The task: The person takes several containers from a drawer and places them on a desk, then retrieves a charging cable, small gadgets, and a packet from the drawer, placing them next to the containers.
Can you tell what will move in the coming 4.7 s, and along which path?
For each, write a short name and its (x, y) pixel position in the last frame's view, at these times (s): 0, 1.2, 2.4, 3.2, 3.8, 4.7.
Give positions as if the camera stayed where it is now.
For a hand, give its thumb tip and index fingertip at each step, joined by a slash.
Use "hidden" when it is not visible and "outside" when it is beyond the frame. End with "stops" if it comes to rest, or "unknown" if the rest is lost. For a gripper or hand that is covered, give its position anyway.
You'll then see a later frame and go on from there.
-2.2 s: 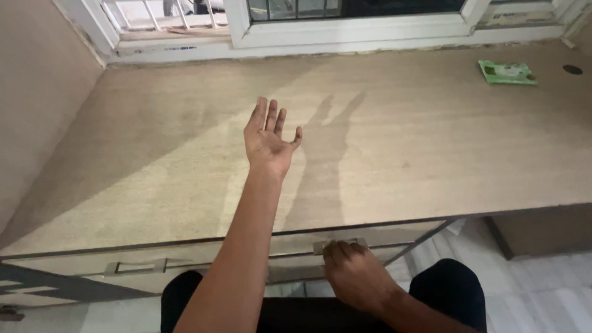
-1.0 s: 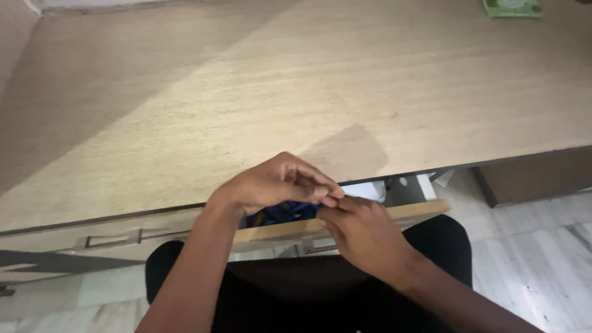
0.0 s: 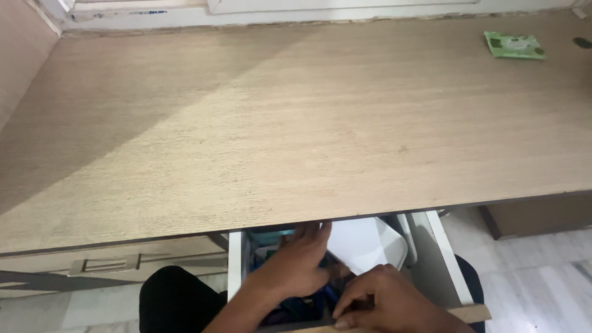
wood-front drawer: (350, 280) (327, 268) stops
shallow teal container: (273, 237) (293, 233) (301, 239) (326, 261) (287, 213) (86, 116)
large white lid: (366, 245) (364, 261) (346, 283) (380, 276) stops
left hand: (347, 271)/(325, 213) (328, 251)/(330, 241) (286, 257)/(292, 254) (281, 306)/(289, 275) (199, 209)/(199, 203) outside
right hand: (342, 326)/(337, 312) (372, 266)/(379, 221) (350, 259)/(353, 237) (383, 283)/(374, 269) (351, 226)/(339, 216) (114, 103)/(98, 75)

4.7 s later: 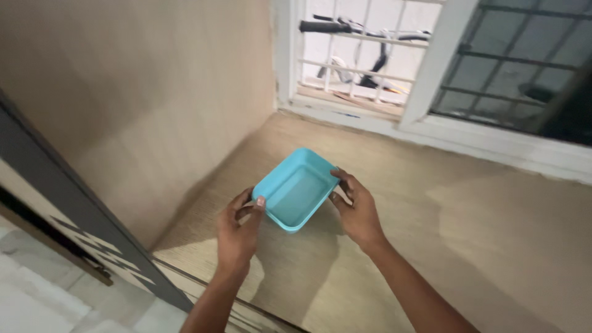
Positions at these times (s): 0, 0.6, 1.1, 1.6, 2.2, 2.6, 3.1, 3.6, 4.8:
shallow teal container: (296, 190) (259, 166) (256, 152) (255, 151) (263, 148) stops
left hand: (263, 199)/(257, 189) (255, 185)/(210, 170) (253, 172)/(212, 156) (256, 172)/(213, 149) (269, 188)/(226, 162) (313, 193)/(281, 168) (480, 268)/(484, 241) outside outside
right hand: (333, 197)/(333, 173) (277, 167)/(294, 144) (268, 154)/(276, 143) (267, 176)/(281, 154) (298, 222)/(302, 197) (365, 234)/(356, 230) (504, 269)/(488, 261) outside/(576, 316) outside

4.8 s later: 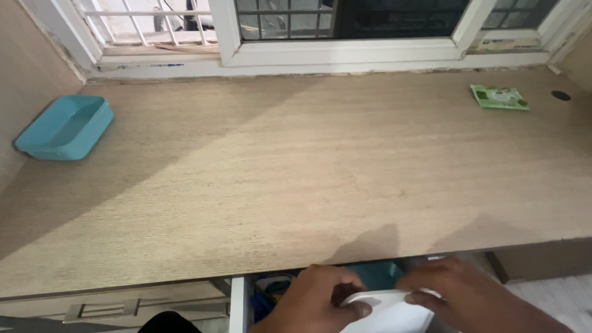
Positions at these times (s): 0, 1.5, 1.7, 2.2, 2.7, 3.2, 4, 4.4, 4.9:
shallow teal container: (66, 128) (66, 128) (60, 116) (46, 102) (21, 106) (21, 106) (42, 109) (41, 107) (70, 114)
large white lid: (388, 313) (123, 156) (115, 149) (98, 146) (93, 144) (43, 102) (50, 99) (38, 97) (64, 98)
left hand: (371, 314)/(363, 301) (53, 163)/(30, 155) (64, 147)/(41, 140) (64, 134)/(34, 124) (36, 152)/(29, 153) outside outside outside (152, 51)/(156, 55)
right hand: (408, 306)/(403, 294) (123, 155)/(134, 138) (111, 151)/(126, 132) (73, 169)/(107, 129) (31, 176)/(73, 124) (5, 120)/(36, 104) (18, 123)/(22, 104) (9, 118)/(17, 90) (160, 70)/(165, 60)

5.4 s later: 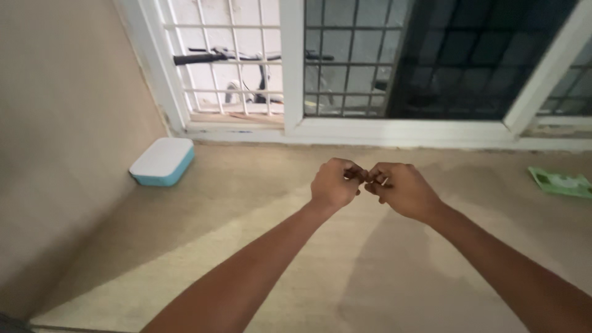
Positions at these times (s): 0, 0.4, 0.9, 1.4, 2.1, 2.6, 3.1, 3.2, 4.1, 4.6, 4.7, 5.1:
deep teal container: hidden outside outside outside (346, 273) (236, 210) (182, 215) (176, 214) (144, 194) stops
left hand: (360, 177)/(364, 179) (381, 258)/(387, 254) outside outside (361, 316)/(309, 229) (248, 234)/(173, 197) (185, 237)/(119, 206) (173, 228)/(115, 201) (137, 203)/(79, 195) (139, 208)/(89, 204) (144, 209)/(70, 221) (199, 210)/(169, 210)
right hand: (367, 186)/(370, 183) (437, 306)/(432, 302) outside outside (391, 295)/(392, 251) (260, 223)/(263, 198) (194, 224)/(200, 198) (182, 223)/(194, 195) (147, 205)/(161, 168) (152, 220)/(175, 169) (158, 229)/(176, 171) (214, 237)/(208, 187)

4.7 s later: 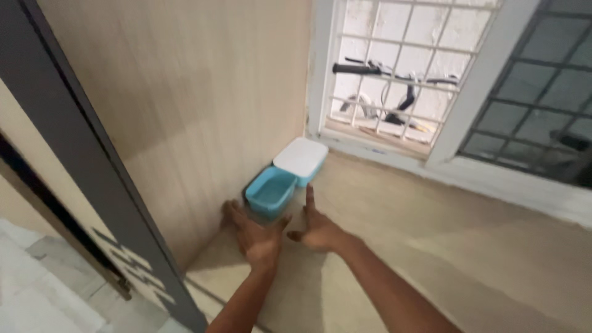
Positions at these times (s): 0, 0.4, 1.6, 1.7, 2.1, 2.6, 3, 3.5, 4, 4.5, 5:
left hand: (285, 211)/(228, 204) (349, 237)/(315, 225) outside outside outside outside outside outside outside outside outside
right hand: (289, 234)/(316, 182) (353, 268)/(354, 213) outside outside outside outside outside outside outside outside outside

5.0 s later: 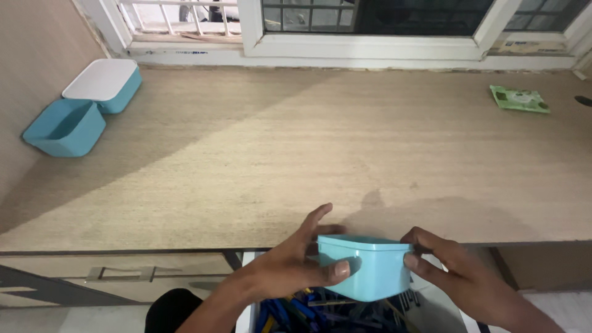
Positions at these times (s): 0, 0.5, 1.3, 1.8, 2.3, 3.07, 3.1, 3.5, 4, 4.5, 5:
deep teal container: (365, 266) (331, 248) (337, 256) (321, 238) (247, 178) (150, 171) (145, 169) (51, 180) outside outside outside
small white lid: hidden (420, 274) (415, 259) (400, 289) (263, 163) (168, 164) (163, 163) (80, 177) (24, 177) (10, 174) outside
left hand: (347, 268)/(325, 210) (320, 267)/(313, 198) (328, 283)/(322, 207) (312, 280)/(304, 185) (264, 220)/(204, 135) (118, 170)/(111, 150) (114, 169)/(104, 151) (58, 205)/(19, 172) (12, 197)/outside (20, 204)/outside (15, 201)/outside
right hand: (402, 256)/(405, 260) (428, 258)/(414, 255) (419, 291)/(420, 283) (428, 297)/(424, 282) (287, 187)/(286, 181) (175, 172)/(175, 143) (170, 170)/(171, 142) (86, 175)/(96, 149) (34, 175)/(47, 150) (10, 178)/(39, 149) (4, 177)/(38, 149)

